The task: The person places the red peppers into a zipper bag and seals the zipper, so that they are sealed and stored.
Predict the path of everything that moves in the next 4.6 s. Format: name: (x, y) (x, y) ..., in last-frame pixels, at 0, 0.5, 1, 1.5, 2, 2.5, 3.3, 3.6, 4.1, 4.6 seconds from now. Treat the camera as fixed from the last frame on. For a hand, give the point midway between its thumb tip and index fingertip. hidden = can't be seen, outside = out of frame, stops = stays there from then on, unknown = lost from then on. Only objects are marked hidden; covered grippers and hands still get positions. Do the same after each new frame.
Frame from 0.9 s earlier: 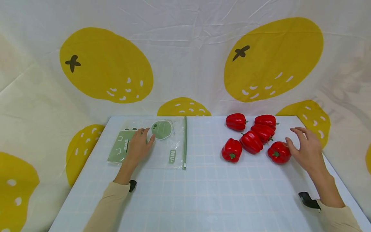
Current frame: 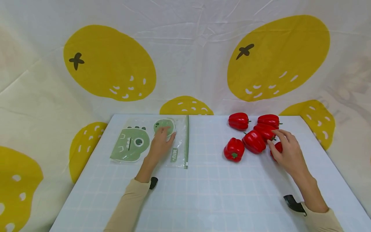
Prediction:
clear zipper bag with green dinosaur print: (153, 141) (153, 141) (153, 141) (153, 141) (153, 142) (153, 141) (156, 140) (157, 140) (159, 140) (161, 140)
red bell pepper: (234, 150) (234, 150) (234, 150) (234, 150) (234, 150) (234, 150) (235, 151) (235, 150) (230, 148) (215, 141)
left hand: (172, 131) (181, 133) (187, 137) (187, 139) (187, 141) (184, 143) (186, 143) (187, 142) (189, 142) (191, 143)
right hand: (272, 140) (256, 143) (242, 146) (234, 149) (231, 149) (232, 149) (232, 150) (233, 150) (228, 148) (218, 139)

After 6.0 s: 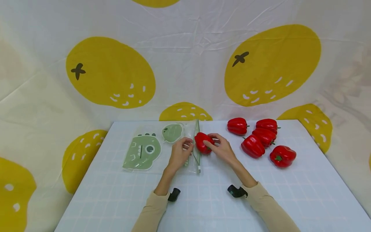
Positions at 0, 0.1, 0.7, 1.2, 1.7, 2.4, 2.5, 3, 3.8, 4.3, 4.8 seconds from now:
red bell pepper: (204, 143) (204, 143) (203, 141) (198, 139) (193, 137) (188, 137) (188, 137) (185, 136) (179, 134) stops
right hand: (206, 139) (206, 139) (207, 137) (202, 136) (200, 136) (197, 136) (196, 136) (194, 136) (193, 136) (199, 137) (207, 136)

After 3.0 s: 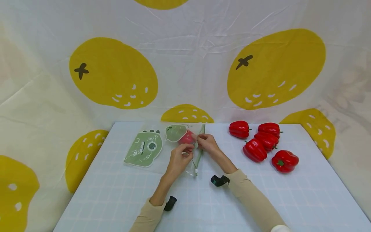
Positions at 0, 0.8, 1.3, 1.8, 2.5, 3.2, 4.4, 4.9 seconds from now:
right hand: (195, 138) (195, 138) (200, 139) (208, 138) (224, 138) (241, 140) (250, 148) (249, 148)

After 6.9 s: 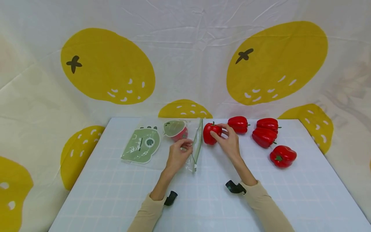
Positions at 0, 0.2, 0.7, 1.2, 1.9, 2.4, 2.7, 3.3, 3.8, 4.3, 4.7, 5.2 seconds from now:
red bell pepper: (179, 131) (179, 131) (179, 131) (179, 131) (179, 131) (171, 132) (169, 132) stops
red bell pepper: (212, 134) (210, 134) (204, 136) (199, 136) (193, 134) (187, 134) (185, 134) stops
right hand: (215, 129) (212, 130) (207, 130) (203, 130) (197, 129) (196, 131) (194, 131) (191, 131) (196, 132) (201, 131) (209, 129) (218, 126)

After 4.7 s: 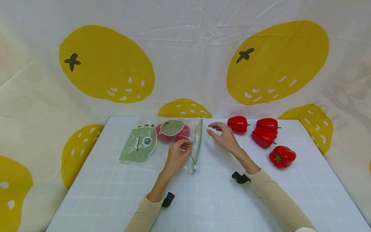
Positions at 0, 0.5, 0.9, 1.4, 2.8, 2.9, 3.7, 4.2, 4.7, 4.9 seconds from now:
red bell pepper: (237, 124) (237, 124) (237, 124) (237, 125) (237, 127) (237, 127) (233, 130) (225, 132) (216, 135) (213, 135)
right hand: (208, 129) (218, 126) (225, 124) (233, 124) (238, 127) (239, 127) (235, 130) (228, 132) (219, 134) (216, 134)

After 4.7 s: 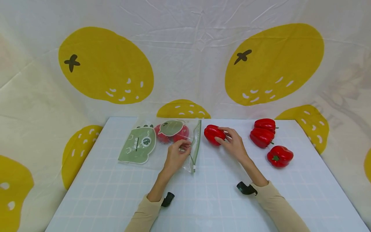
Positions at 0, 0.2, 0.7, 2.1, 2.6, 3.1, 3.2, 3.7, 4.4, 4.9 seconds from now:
red bell pepper: (214, 135) (211, 136) (204, 138) (193, 145) (189, 144) (186, 143) (186, 143) (178, 142) stops
right hand: (218, 134) (214, 135) (206, 137) (196, 142) (194, 139) (192, 140) (192, 141) (188, 142) (198, 139) (210, 138)

